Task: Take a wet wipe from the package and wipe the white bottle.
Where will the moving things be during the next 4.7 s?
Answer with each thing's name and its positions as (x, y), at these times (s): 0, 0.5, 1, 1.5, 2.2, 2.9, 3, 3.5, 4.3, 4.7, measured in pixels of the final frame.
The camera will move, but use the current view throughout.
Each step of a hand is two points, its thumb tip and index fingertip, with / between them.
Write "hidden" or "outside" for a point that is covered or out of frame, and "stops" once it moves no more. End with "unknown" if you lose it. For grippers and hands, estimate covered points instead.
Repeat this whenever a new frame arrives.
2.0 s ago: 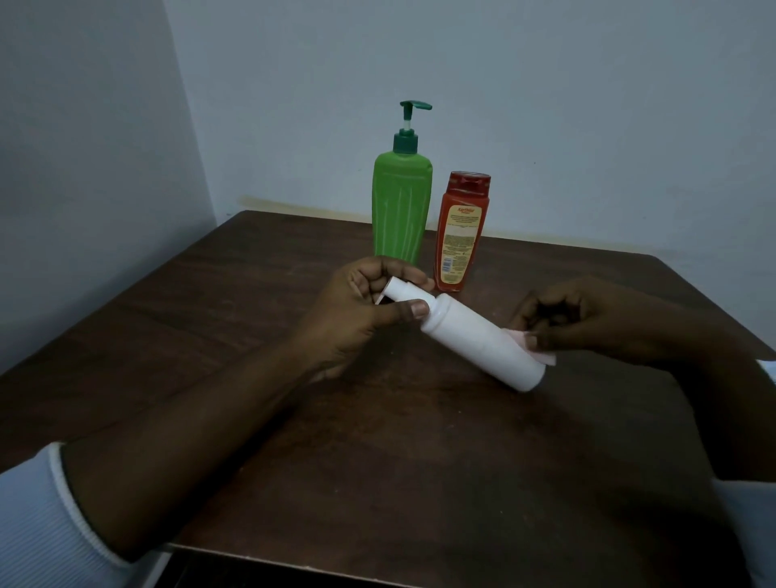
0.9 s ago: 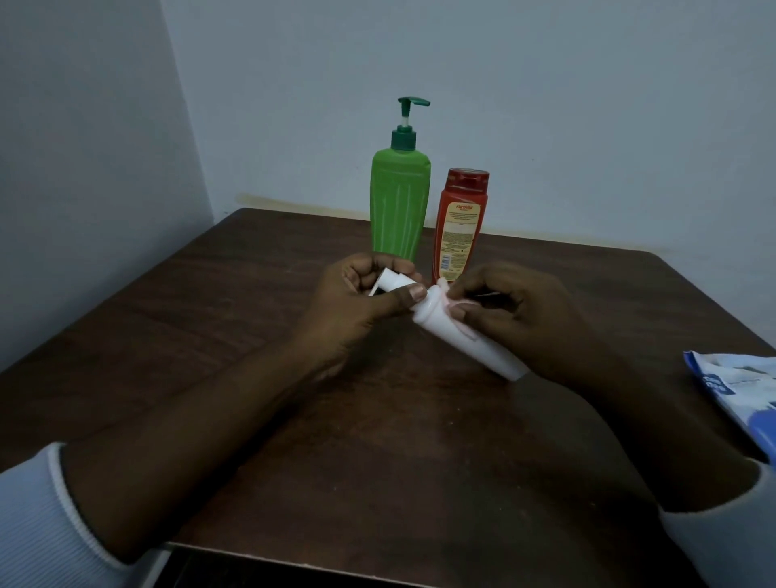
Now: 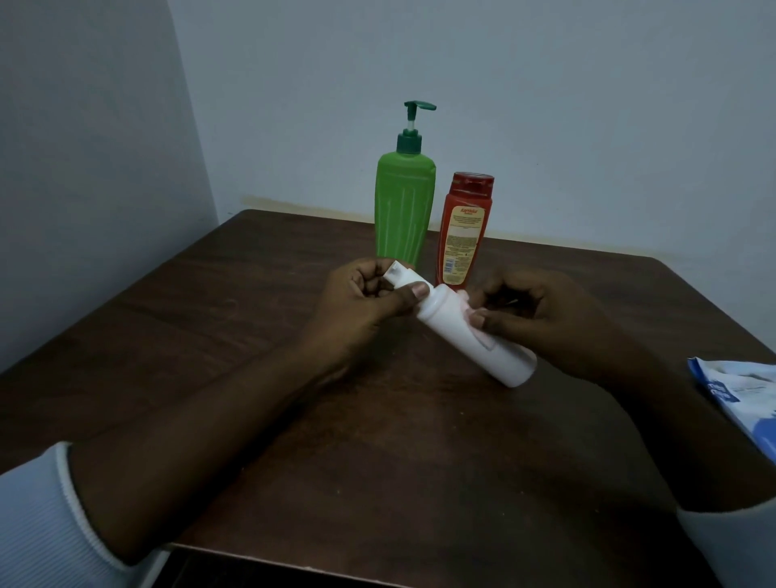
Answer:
white pump bottle: (467, 331) (449, 335) (449, 330) (446, 328) (440, 326) stops
pale pink wet wipe: (475, 323) (447, 315) (475, 342) (503, 358) (445, 306) (460, 322) (467, 324) (443, 303) (456, 323) (462, 324)
left hand: (416, 293)/(413, 276) (417, 281)/(405, 275) (418, 275)/(397, 282) (416, 272)/(391, 290) (409, 273)/(383, 295) (409, 270)/(386, 288) (411, 271)/(386, 288) (411, 273)/(387, 288) stops
right hand: (476, 317)/(471, 306) (445, 321)/(445, 305) (472, 341)/(474, 329) (493, 353)/(496, 341) (451, 332)/(446, 320) (455, 305)/(452, 302) (462, 311)/(460, 310) (447, 331)/(444, 321) (453, 319)/(451, 311) (459, 309)/(454, 310)

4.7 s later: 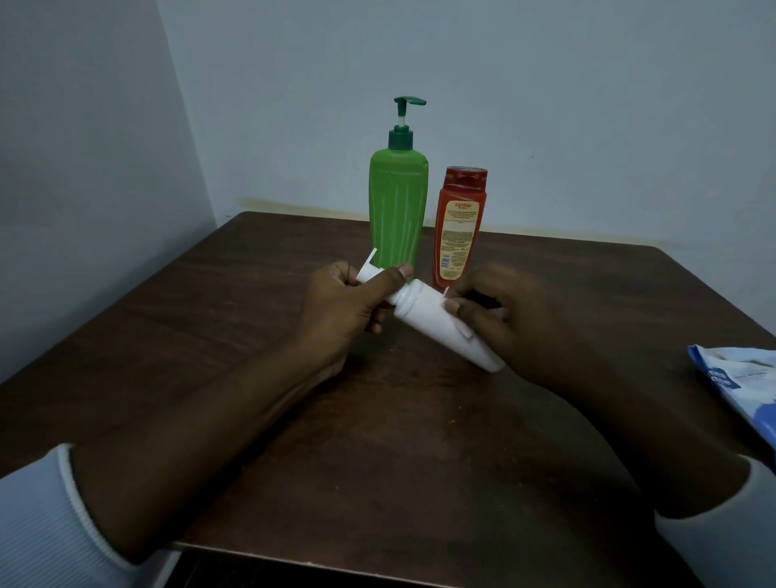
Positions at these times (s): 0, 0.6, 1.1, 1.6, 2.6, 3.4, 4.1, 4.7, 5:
white pump bottle: (435, 319) (448, 319) (451, 318) (456, 314) (443, 299) (434, 302) (441, 305) stops
pale pink wet wipe: (457, 318) (473, 321) (479, 333) (470, 287) (455, 286) (459, 289) (440, 279) (441, 271) (432, 284)
left hand: (402, 272)/(385, 288) (405, 273)/(395, 261) (408, 271)/(403, 242) (455, 310)/(438, 223) (457, 330)/(412, 205) (461, 322)/(456, 256) (453, 327)/(440, 252) (455, 323)/(441, 246) (457, 323)/(445, 246)
right hand: (453, 303)/(449, 304) (467, 316)/(456, 299) (474, 326)/(470, 308) (479, 276)/(472, 263) (459, 300)/(457, 285) (463, 292)/(458, 269) (461, 290)/(449, 268) (469, 282)/(455, 261) (459, 293)/(444, 274)

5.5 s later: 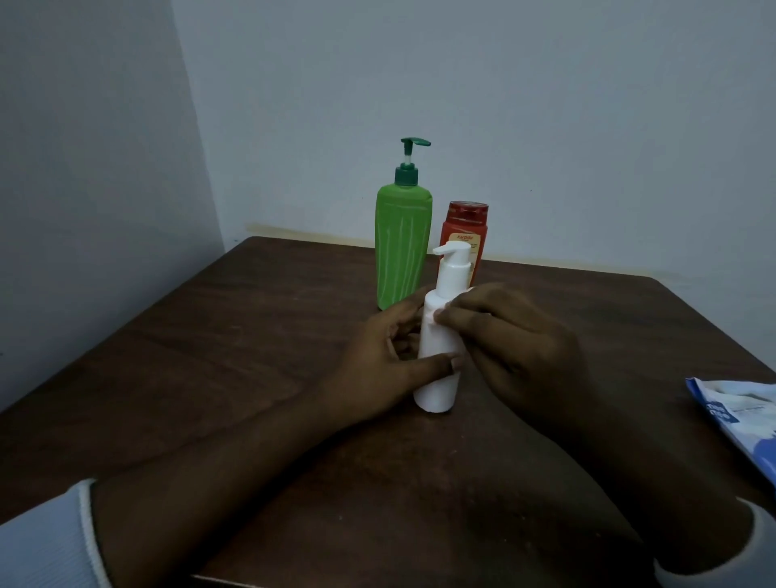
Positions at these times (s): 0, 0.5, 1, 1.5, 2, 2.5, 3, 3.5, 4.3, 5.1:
white pump bottle: (441, 336) (438, 332) (425, 343) (430, 344) (422, 343) (421, 328) (415, 314) (415, 321) (410, 318) (454, 342)
pale pink wet wipe: (434, 316) (467, 295) (451, 304) (458, 301) (452, 301) (455, 306) (427, 325) (438, 301) (440, 317) (526, 261)
left hand: (454, 354)/(441, 285) (425, 327)/(448, 292) (428, 313)/(445, 317) (427, 312)/(451, 332) (420, 310)/(443, 330) (426, 300)/(439, 312) (409, 283)/(441, 306) (416, 294)/(433, 315) (409, 292)/(422, 312) (469, 372)/(457, 296)
right hand: (462, 325)/(448, 306) (486, 311)/(477, 288) (474, 318)/(463, 294) (477, 313)/(467, 293) (471, 314)/(459, 295) (471, 314)/(459, 293) (446, 341)/(435, 319) (453, 334)/(446, 301) (448, 342)/(441, 319) (545, 270)/(544, 241)

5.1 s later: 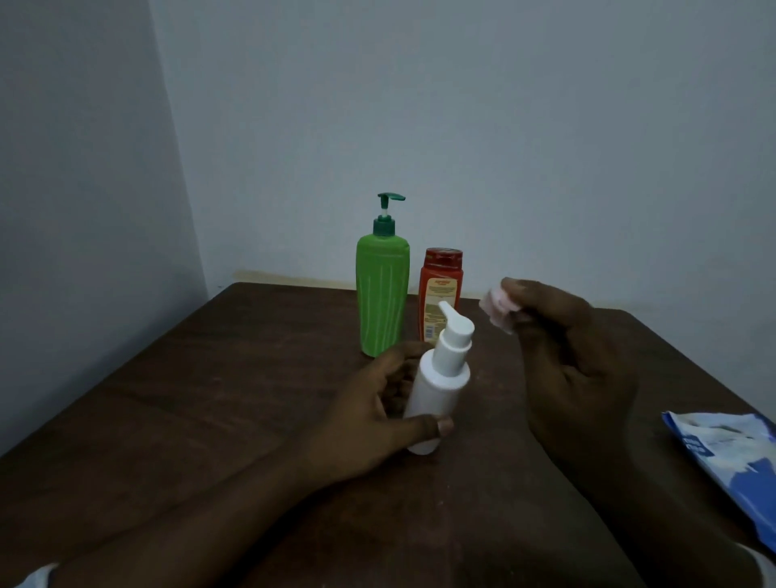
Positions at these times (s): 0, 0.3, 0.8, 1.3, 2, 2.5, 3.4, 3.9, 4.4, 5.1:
white pump bottle: (438, 386) (435, 374) (426, 366) (428, 376) (440, 406) (417, 412) (416, 421) (417, 432) (405, 416) (408, 414)
pale pink wet wipe: (498, 308) (470, 321) (473, 329) (481, 342) (467, 328) (455, 335) (461, 334) (477, 329) (452, 354) (469, 338)
left hand: (454, 415)/(438, 339) (446, 405)/(445, 335) (423, 396)/(426, 333) (437, 405)/(431, 333) (453, 420)/(447, 350) (429, 381)/(439, 354) (441, 393)/(441, 361) (427, 380)/(464, 423) (408, 360)/(450, 416) (416, 355)/(460, 415)
right hand: (517, 316)/(514, 289) (493, 334)/(475, 316) (490, 335)/(474, 320) (500, 318)/(487, 306) (482, 341)/(471, 322) (469, 347)/(460, 326) (471, 350)/(464, 324) (482, 339)/(479, 315) (453, 360)/(447, 345) (471, 344)/(469, 328)

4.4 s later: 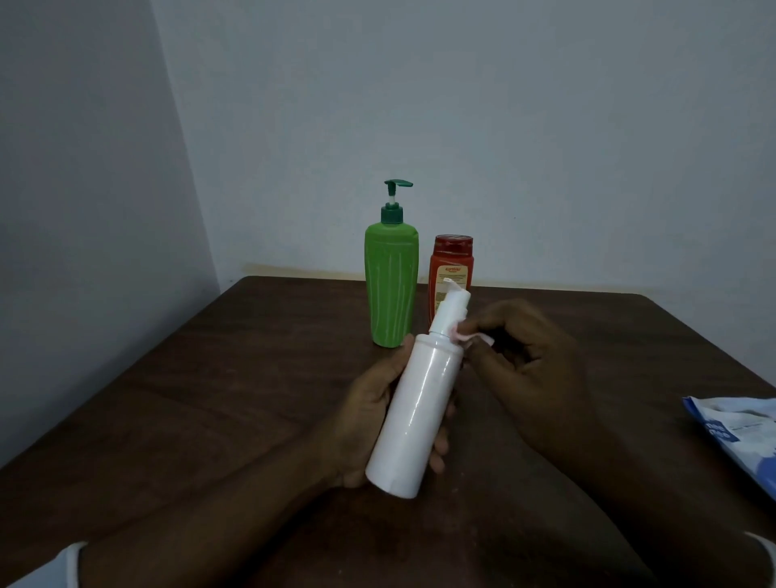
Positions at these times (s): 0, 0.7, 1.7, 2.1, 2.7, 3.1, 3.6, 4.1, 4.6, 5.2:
white pump bottle: (421, 398) (424, 396) (439, 393) (443, 393) (423, 369) (379, 349) (399, 349) (394, 346) (406, 362) (399, 363)
pale pink wet wipe: (467, 336) (484, 319) (470, 320) (472, 323) (450, 352) (415, 427) (444, 337) (444, 350) (434, 375) (418, 388)
left hand: (423, 343)/(466, 397) (430, 338)/(476, 396) (450, 345)/(459, 346) (458, 356)/(451, 341) (416, 317)/(439, 337) (371, 312)/(399, 332) (396, 317)/(415, 337) (390, 313)/(399, 331) (408, 321)/(403, 323) (404, 320)/(389, 323)
right hand: (468, 342)/(462, 326) (486, 325)/(484, 308) (486, 332)/(474, 309) (490, 333)/(478, 310) (465, 358)/(446, 347) (434, 421)/(409, 414) (453, 367)/(450, 339) (453, 371)/(452, 352) (451, 380)/(433, 370) (436, 394)/(417, 387)

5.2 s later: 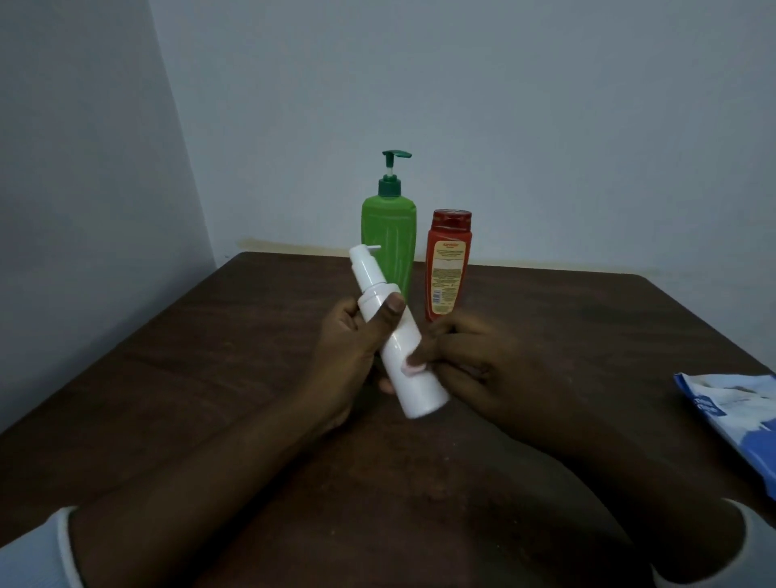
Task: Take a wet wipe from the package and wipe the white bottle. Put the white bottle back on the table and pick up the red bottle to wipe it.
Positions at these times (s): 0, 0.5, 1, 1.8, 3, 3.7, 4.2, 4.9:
white pump bottle: (396, 339) (471, 311) (506, 307) (518, 277) stops
pale pink wet wipe: (415, 365) (523, 369) (556, 413) (537, 390) (561, 283) (430, 336) (413, 383) (442, 372)
red bottle with yellow label: (446, 267) (446, 267) (446, 267) (446, 267) (466, 304) (449, 382) (403, 378) (438, 392)
left hand: (403, 296)/(388, 300) (509, 315)/(469, 272) (530, 333)/(493, 296) (522, 303)/(499, 280) (445, 240)/(427, 189) (392, 401)/(407, 356) (388, 414)/(403, 368) (389, 418)/(404, 368)
right hand: (433, 370)/(415, 363) (510, 370)/(511, 372) (526, 403)/(530, 404) (512, 384)/(517, 384) (572, 281)/(559, 271) (445, 363)/(431, 335) (432, 416)/(412, 411) (447, 389)/(435, 384)

